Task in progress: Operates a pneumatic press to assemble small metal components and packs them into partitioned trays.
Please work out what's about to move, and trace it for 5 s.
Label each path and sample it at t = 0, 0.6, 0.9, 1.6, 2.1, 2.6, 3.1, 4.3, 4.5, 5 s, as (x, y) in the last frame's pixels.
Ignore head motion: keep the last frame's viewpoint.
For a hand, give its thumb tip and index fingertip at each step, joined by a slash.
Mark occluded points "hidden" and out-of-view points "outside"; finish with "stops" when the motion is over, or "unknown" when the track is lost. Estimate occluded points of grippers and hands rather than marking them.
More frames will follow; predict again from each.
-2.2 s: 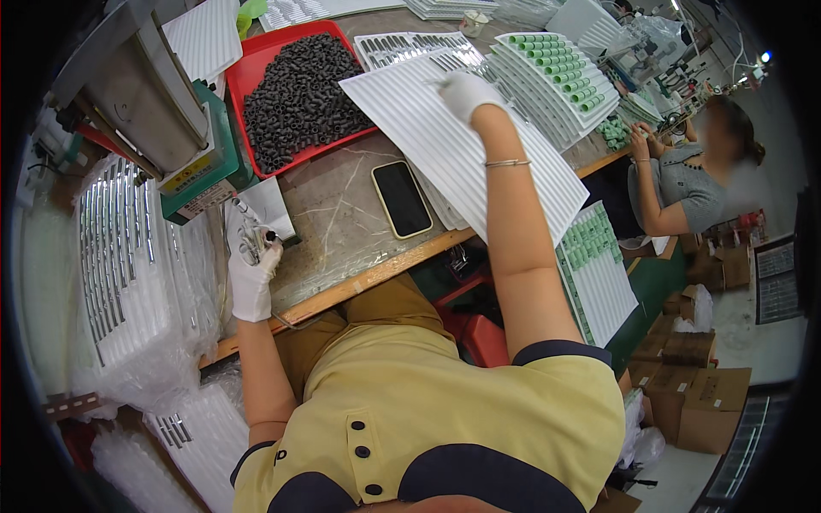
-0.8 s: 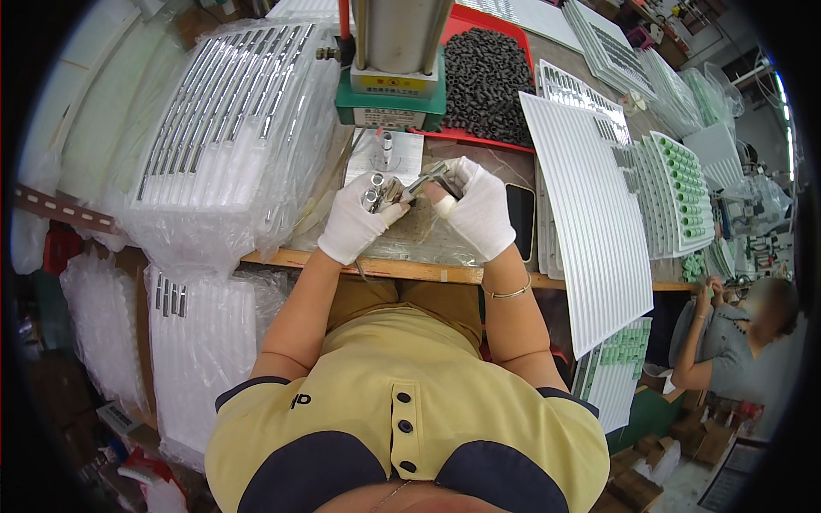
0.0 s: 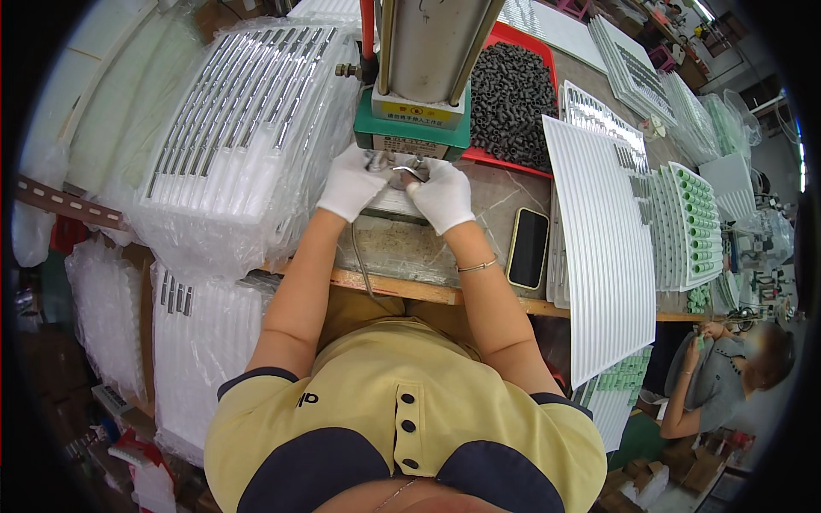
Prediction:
metal tweezers: (408, 171) (433, 213) (429, 228) (488, 142) (474, 170) (497, 178) hidden (445, 217) (451, 196) (408, 169)
bunch of chrome tubes: (377, 162) (381, 239) (334, 249) (192, 173) (404, 191) (418, 203) (429, 201) (390, 218) (375, 186) (345, 166)
chrome tube: (405, 163) (404, 170) (404, 170) (404, 170) (404, 170) (404, 170) (404, 170) (404, 170) (404, 170) (363, 161)
chrome tube: hidden hidden hidden (202, 169) (418, 192) (412, 194) (415, 202) (422, 209) (459, 184) (407, 163)
left hand: (392, 177)/(381, 163) (403, 250)/(391, 231) (359, 227)/(350, 209) (216, 184)/(211, 169) (414, 204)/(402, 189) (413, 205)/(410, 187) (418, 215)/(417, 194) (421, 224)/(411, 203) (405, 198)/(391, 174) (375, 175)/(369, 165)
right hand: (404, 176)/(416, 170) (413, 221)/(413, 206) (419, 241)/(428, 220) (497, 146)/(501, 147) (493, 176)/(491, 171) (513, 191)/(513, 184) (645, 218)/(648, 220) (419, 219)/(433, 204) (431, 197)/(441, 189) (402, 181)/(413, 169)

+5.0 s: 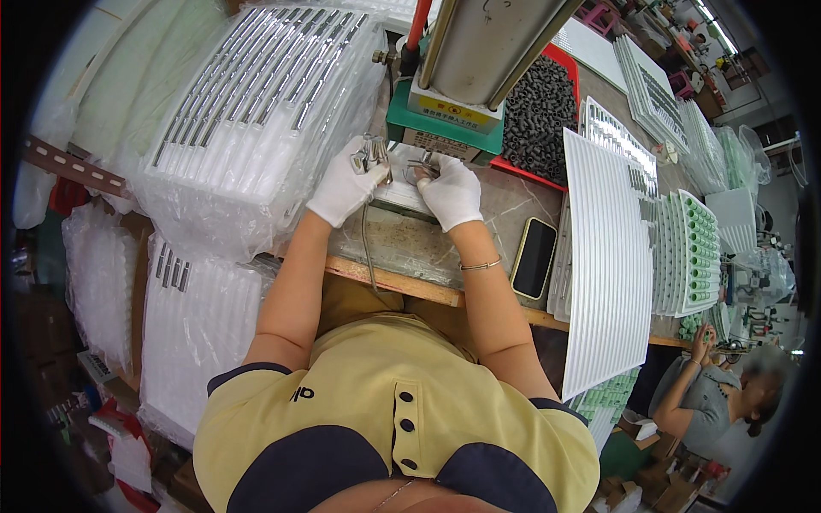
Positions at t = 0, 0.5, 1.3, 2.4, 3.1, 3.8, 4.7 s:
metal tweezers: (425, 165) (454, 219) (451, 248) hidden hidden (290, 270) (315, 260)
bunch of chrome tubes: (369, 155) (411, 227) (214, 296) (228, 297) (224, 288) stops
chrome tube: (425, 159) (420, 167) (420, 167) (420, 167) (428, 167) (270, 297) (260, 296)
left hand: (393, 167)/(387, 156) (421, 249)/(411, 232) (236, 301)/(223, 289) (238, 273)/(209, 263) (186, 282)/(175, 276) (230, 284)/(202, 267) (263, 291)/(229, 262)
right hand: (418, 177)/(429, 165) (433, 222)/(430, 210) (437, 253)/(436, 248) (457, 198)/(468, 181) (442, 153)/(447, 143) (277, 282)/(281, 279) (306, 275)/(314, 260)

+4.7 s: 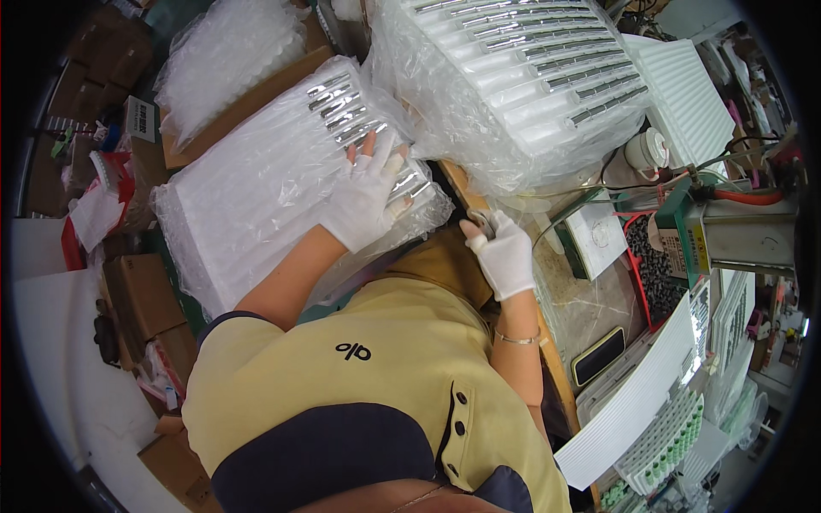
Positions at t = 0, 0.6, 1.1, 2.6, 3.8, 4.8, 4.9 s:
metal tweezers: (480, 219) (557, 281) (626, 321) (651, 297) (631, 293) (595, 233) (602, 255)
chrome tube: hidden hidden hidden (605, 247) (619, 284) (614, 232) (610, 232)
left hand: (408, 199)/(402, 148) (335, 109)/(320, 87) (443, 43)/(436, 20) (594, 250)/(592, 240) (589, 277)/(599, 265) (562, 97)/(561, 82) (567, 114)/(560, 95)
right hand: (465, 224)/(475, 217) (542, 284)/(550, 272) (621, 319)/(622, 316) (651, 320)/(651, 309) (629, 291)/(635, 288) (590, 240)/(606, 237) (597, 256)/(612, 257)

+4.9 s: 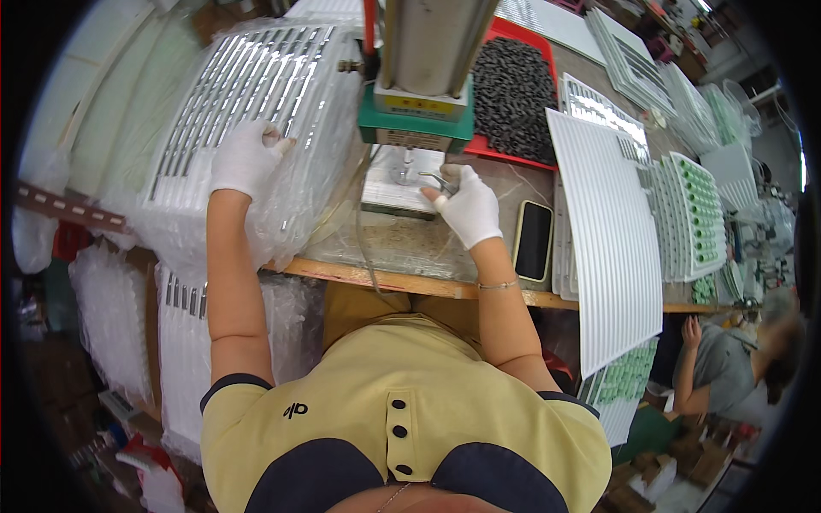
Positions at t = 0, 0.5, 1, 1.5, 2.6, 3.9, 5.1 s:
metal tweezers: (436, 180) (482, 145) (464, 169) (456, 184) hidden (417, 167) (498, 149)
chrome tube: (408, 163) (408, 163) (408, 163) (408, 163) (408, 163) (356, 156) (140, 185)
chrome tube: hidden (292, 177) (418, 187) (425, 188) (446, 204) (416, 159) (413, 162)
left hand: (284, 138)/(270, 131) (302, 189)/(292, 176) (414, 200)/(407, 189) (420, 203)/(414, 189) (443, 219)/(441, 203) (364, 168)/(362, 158) (149, 189)/(142, 189)
right hand: (430, 187)/(449, 169) (495, 147)/(496, 145) (483, 172)/(484, 166) (466, 189)/(470, 184) (657, 183)/(660, 187) (413, 179)/(424, 162) (499, 153)/(501, 149)

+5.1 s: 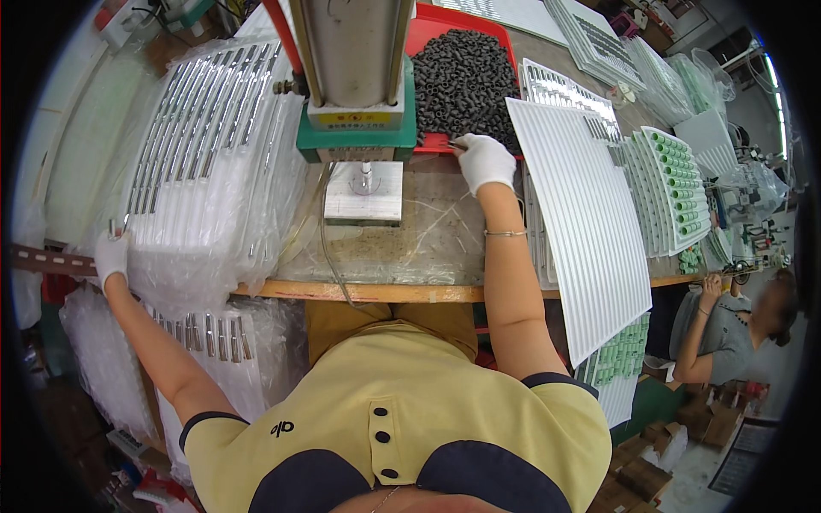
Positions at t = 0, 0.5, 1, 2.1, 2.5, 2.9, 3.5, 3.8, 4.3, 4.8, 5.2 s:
metal tweezers: (457, 145) (437, 138) (427, 191) (425, 200) (425, 203) (406, 202) (373, 183) (399, 200) (452, 200) (451, 140) (437, 135)
chrome tube: (113, 230) (315, 233) (372, 209) (359, 208) (356, 222) (346, 201) (308, 190) hidden hidden hidden hidden
chrome tube: (366, 176) (366, 176) (366, 176) (366, 176) (366, 176) (366, 176) (316, 181) hidden hidden hidden hidden
chrome tube: (126, 224) (343, 224) (399, 200) (389, 203) (391, 211) (405, 192) (367, 172) stops
chrome tube: hidden hidden hidden hidden hidden hidden hidden hidden hidden (132, 203) (98, 189)
small bunch of chrome tubes: hidden hidden hidden hidden hidden hidden hidden (361, 225) (134, 209) (118, 205) (83, 215)
left hand: (122, 233)/(116, 234) (339, 234)/(332, 219) (396, 212)/(387, 200) (390, 219)/(386, 204) (391, 226)/(386, 213) (378, 207)/(361, 186) (336, 195)/(329, 196) (377, 236)/(362, 222) (149, 208)/(138, 209) (128, 209)/(125, 211) (105, 201)/(103, 194)
right hand: (458, 149)/(459, 143) (449, 140)/(443, 136) (437, 195)/(436, 188) (589, 114)/(589, 113) (406, 209)/(413, 191) (390, 202)/(396, 187) (369, 192)/(383, 180) (385, 210)/(382, 201) (453, 208)/(459, 196) (450, 144)/(453, 138) (445, 139)/(448, 136)

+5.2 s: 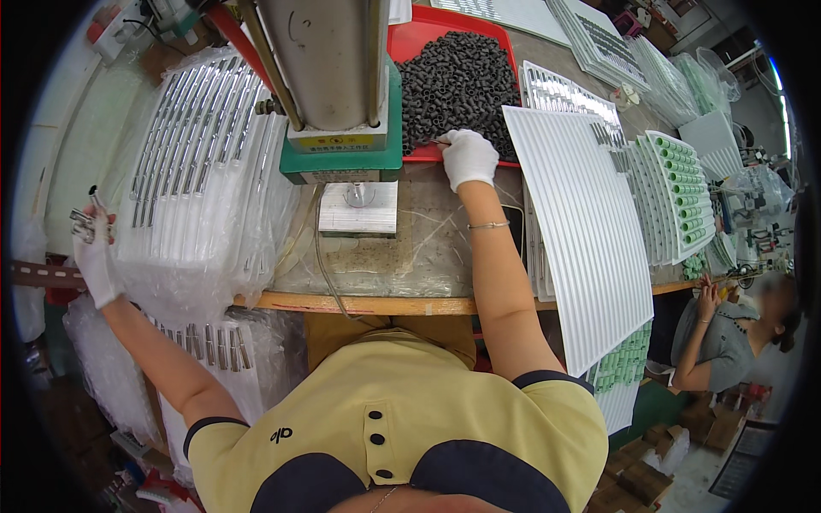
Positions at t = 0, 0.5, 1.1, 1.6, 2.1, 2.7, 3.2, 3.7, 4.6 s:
metal tweezers: (436, 142) (416, 213) (522, 156) hidden hidden hidden (412, 230) (429, 221) (411, 225)
chrome tube: (97, 200) (379, 223) (354, 232) (371, 218) (347, 220) (380, 216) (384, 231) (391, 224) (393, 219)
small bunch of chrome tubes: (83, 226) (350, 234) (332, 229) (342, 224) (327, 228) (350, 222) (355, 234) stops
thin metal sleeve: hidden hidden hidden hidden hidden (614, 108) (395, 210) (424, 201) (407, 208)
left hand: (105, 212)/(103, 204) (380, 238)/(374, 224) (358, 238)/(352, 224) (373, 230)/(364, 211) (358, 239)/(355, 227) (382, 228)/(377, 213) (387, 239)/(382, 221) (392, 235)/(386, 219) (386, 233)/(371, 213)
right hand: (445, 147)/(447, 143) (430, 217)/(431, 206) (544, 162)/(540, 161) (622, 169)/(626, 169) (617, 172)/(625, 172) (610, 134)/(615, 133) (384, 239)/(379, 220) (399, 223)/(400, 204) (382, 227)/(391, 210)

